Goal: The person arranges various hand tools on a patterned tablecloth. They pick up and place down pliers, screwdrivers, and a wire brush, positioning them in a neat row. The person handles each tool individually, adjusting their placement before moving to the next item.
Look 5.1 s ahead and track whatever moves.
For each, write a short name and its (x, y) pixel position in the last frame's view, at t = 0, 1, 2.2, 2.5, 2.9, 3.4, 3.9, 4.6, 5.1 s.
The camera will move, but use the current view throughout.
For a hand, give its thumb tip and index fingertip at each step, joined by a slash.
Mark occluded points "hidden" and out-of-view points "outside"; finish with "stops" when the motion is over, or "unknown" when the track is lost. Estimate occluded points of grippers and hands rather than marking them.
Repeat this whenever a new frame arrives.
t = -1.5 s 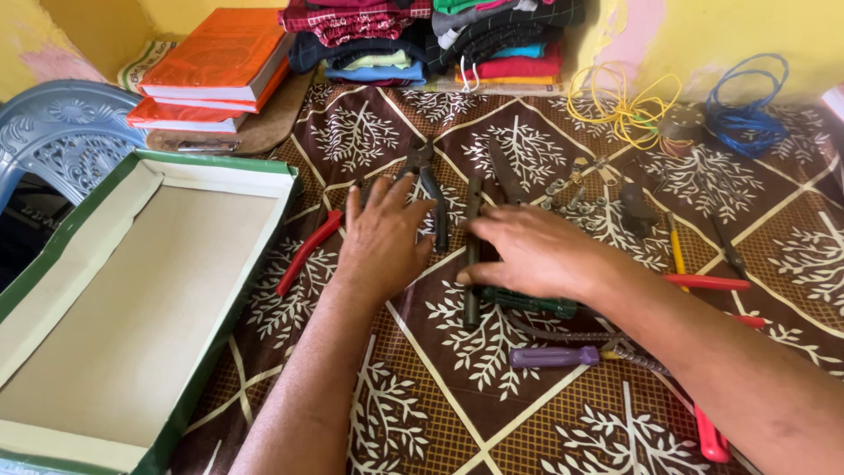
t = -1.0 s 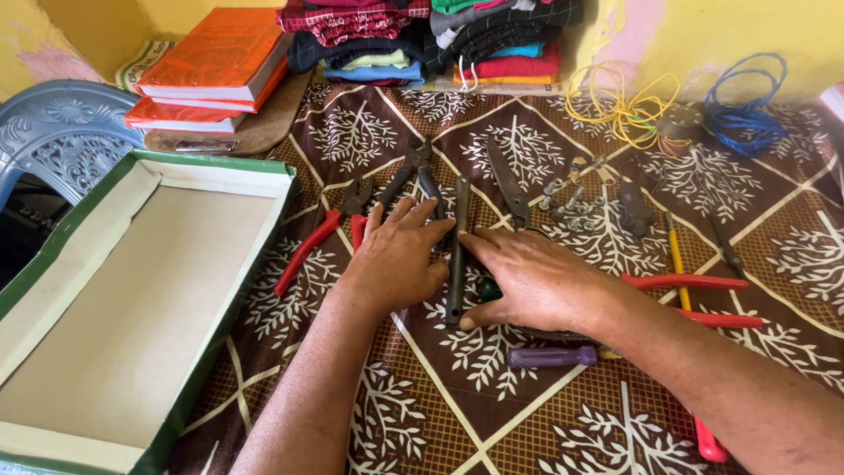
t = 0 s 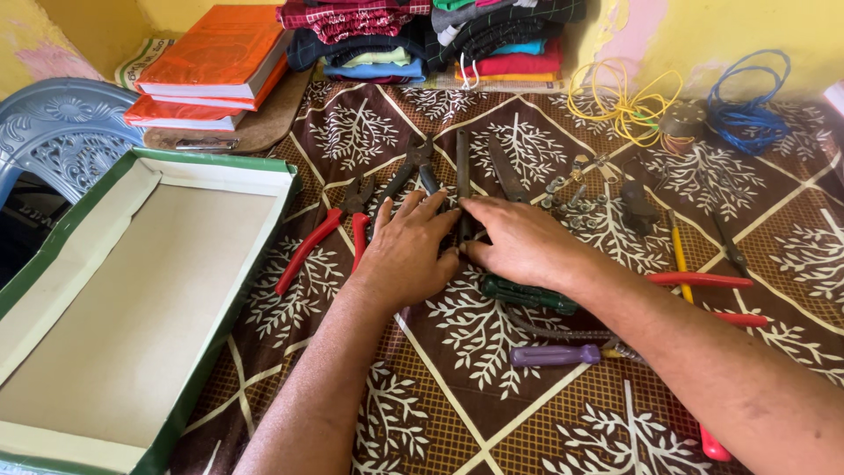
red-handled cutters with spread handles: (347, 214) (347, 214) (343, 213) (340, 213) (342, 206) (344, 190) (346, 181) (348, 172) (351, 170)
left hand: (455, 253)/(451, 206) (448, 258)/(462, 204) (319, 223)/(318, 222) (318, 225)/(317, 221) (313, 219)/(314, 212) (317, 201)/(322, 196) (317, 204)/(323, 196) (331, 203)/(331, 181) (333, 204)/(330, 192)
right hand: (469, 250)/(469, 198) (505, 222)/(523, 180) (364, 296)/(374, 249) (341, 318)/(358, 248) (350, 308)/(372, 251) (363, 267)/(369, 248) (375, 243)/(372, 239) (386, 238)/(376, 236) (388, 240)/(380, 236)

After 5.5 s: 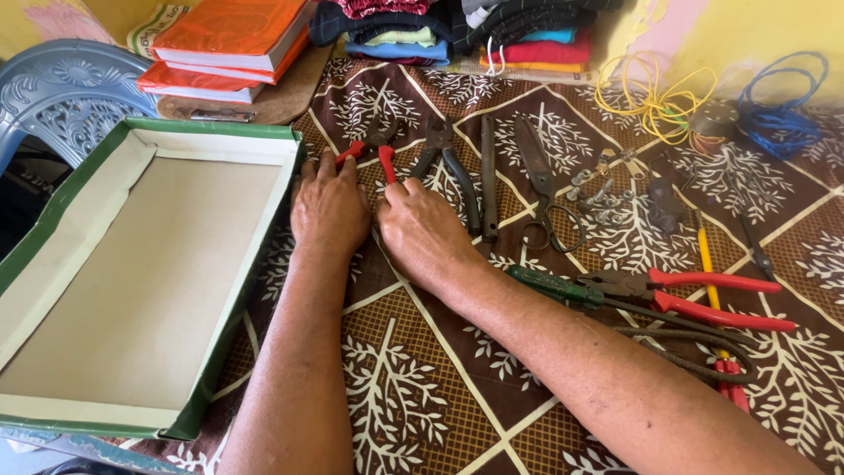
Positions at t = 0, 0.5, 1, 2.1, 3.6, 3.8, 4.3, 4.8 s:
long green-handled screwdriver: (588, 297) (588, 297) (588, 297) (621, 306) (624, 218) (637, 209) (634, 209) (599, 249)
left hand: (357, 185)/(348, 157) (369, 181)/(360, 152) (470, 208)/(473, 180) (565, 312)/(556, 270) (541, 209)/(552, 199) (546, 204)/(562, 191) (563, 231)/(559, 219) (546, 216)/(552, 207)
right hand: (408, 218)/(402, 215) (399, 224)/(398, 213) (492, 218)/(488, 207) (575, 270)/(581, 264) (576, 325)/(563, 315) (580, 263)/(563, 233) (623, 202)/(581, 191) (572, 241)/(544, 224)

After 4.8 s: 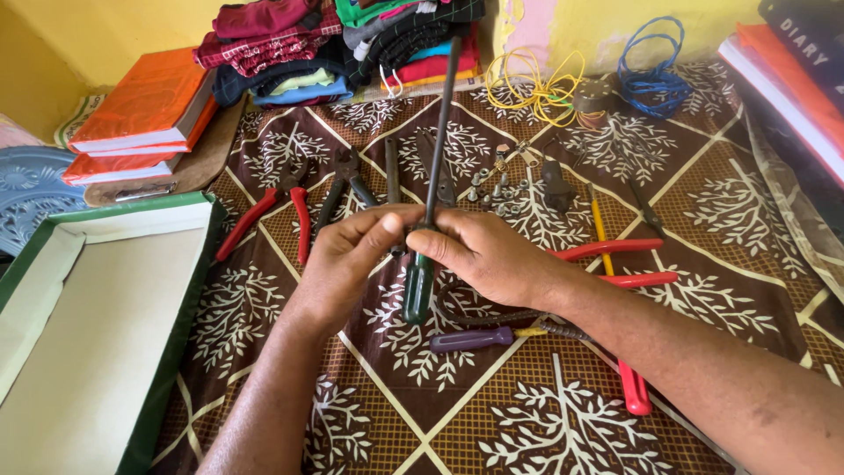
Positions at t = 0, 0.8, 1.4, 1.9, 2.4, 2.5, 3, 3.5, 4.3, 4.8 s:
long green-handled screwdriver: (426, 241) (416, 260) (415, 255) (415, 262) (414, 262) (415, 263) (414, 264) (414, 270) stops
left hand: (397, 221)/(417, 211) (410, 224)/(426, 226) (403, 223)/(414, 229) (400, 221)/(415, 221) (398, 219)/(414, 218) (403, 221)/(418, 219) stops
right hand: (409, 239)/(406, 228) (400, 270)/(399, 263) (410, 265)/(398, 267) (412, 270)/(400, 276) (408, 272)/(398, 267) (405, 276)/(397, 267) (406, 273)/(401, 268) (401, 279)/(402, 277) (402, 280)/(403, 277) (406, 271)/(397, 272)

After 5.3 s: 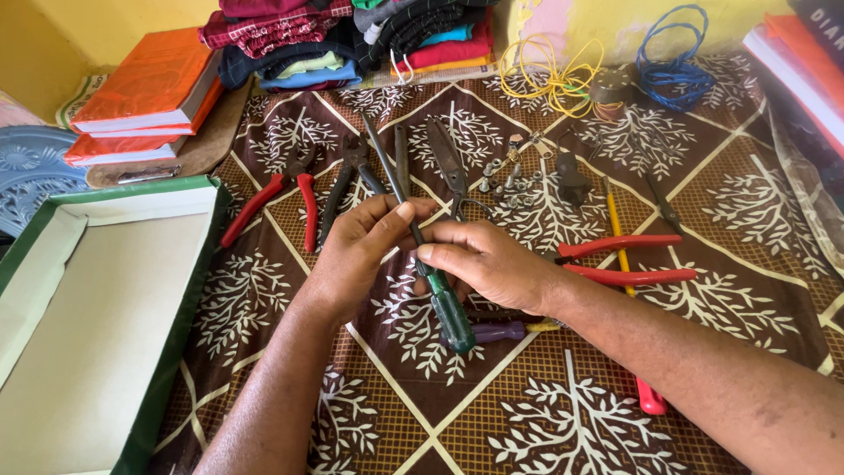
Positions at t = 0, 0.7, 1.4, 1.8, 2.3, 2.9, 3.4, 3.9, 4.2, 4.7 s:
long green-handled screwdriver: (429, 267) (424, 228) (445, 200) (442, 209) (431, 240) (431, 235) (422, 215) (411, 173) (413, 172) (419, 185)
left hand: (406, 207)/(430, 213) (375, 186)/(394, 189) (379, 190)/(395, 195) (380, 189)/(394, 196) (391, 193)/(405, 192) (394, 207)/(356, 133) (400, 205)/(394, 185) (429, 218)/(422, 224) (432, 224)/(427, 234) (431, 226)/(409, 235)
right hand: (426, 253)/(408, 256) (442, 219)/(419, 216) (483, 158)/(460, 163) (465, 177)/(447, 181) (423, 255)/(418, 227) (430, 240)/(411, 230) (451, 204)/(409, 198) (437, 216)/(414, 199) (436, 213)/(414, 204) (468, 175)/(443, 212)

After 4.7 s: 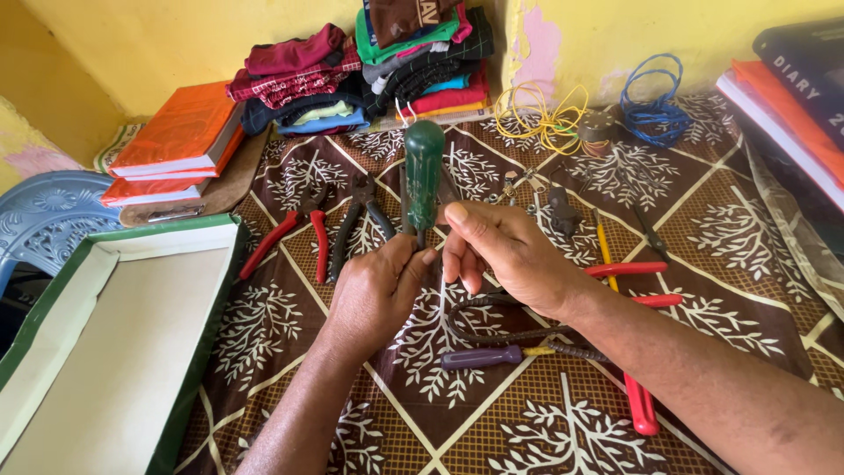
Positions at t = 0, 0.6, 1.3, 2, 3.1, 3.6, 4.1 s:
long green-handled screwdriver: (419, 219) (448, 230) (456, 246) (441, 255) (417, 245) stops
left hand: (430, 255)/(411, 263) (430, 247)/(419, 233) (424, 229)/(421, 191) (412, 215)/(404, 176) (400, 201)/(415, 216) (389, 201)/(410, 211) (391, 203)/(413, 208)
right hand: (460, 211)/(440, 243) (464, 196)/(421, 216) (457, 209)/(425, 217) (434, 244)/(415, 206) (424, 234)/(410, 210) (421, 253)/(402, 212) (412, 261)/(412, 206)

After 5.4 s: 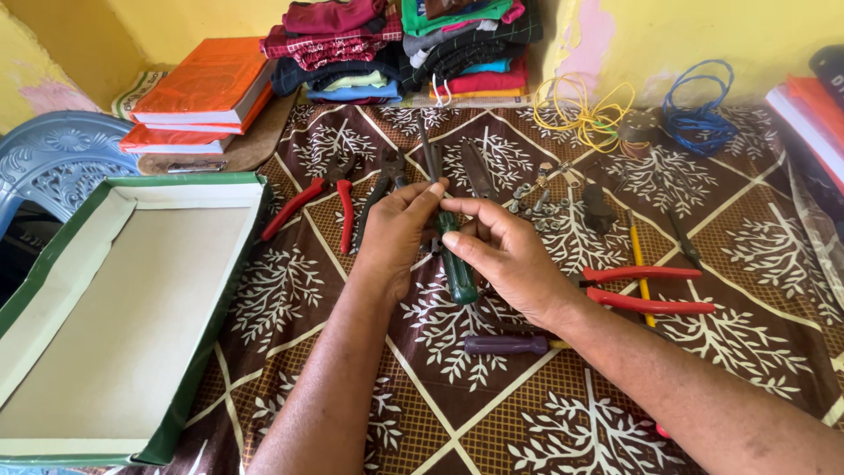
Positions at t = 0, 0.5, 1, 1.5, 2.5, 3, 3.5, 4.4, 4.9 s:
long green-handled screwdriver: (447, 223) (438, 229) (438, 229) (400, 237) (341, 291) (330, 303) (319, 313) hidden hidden
left hand: (437, 186)/(448, 183) (414, 182)/(412, 160) (391, 177)/(403, 163) (356, 171)/(366, 170) (337, 224)/(319, 212) (325, 238)/(325, 216) (320, 241)/(325, 217) (310, 240)/(322, 219) (334, 215)/(340, 199)
right hand: (447, 241)/(440, 207) (437, 253)/(430, 213) (439, 250)/(429, 215) (395, 262)/(384, 228) (333, 312)/(334, 282) (311, 326)/(317, 287) (315, 335)/(314, 301) (333, 348)/(312, 327) (334, 355)/(325, 341)

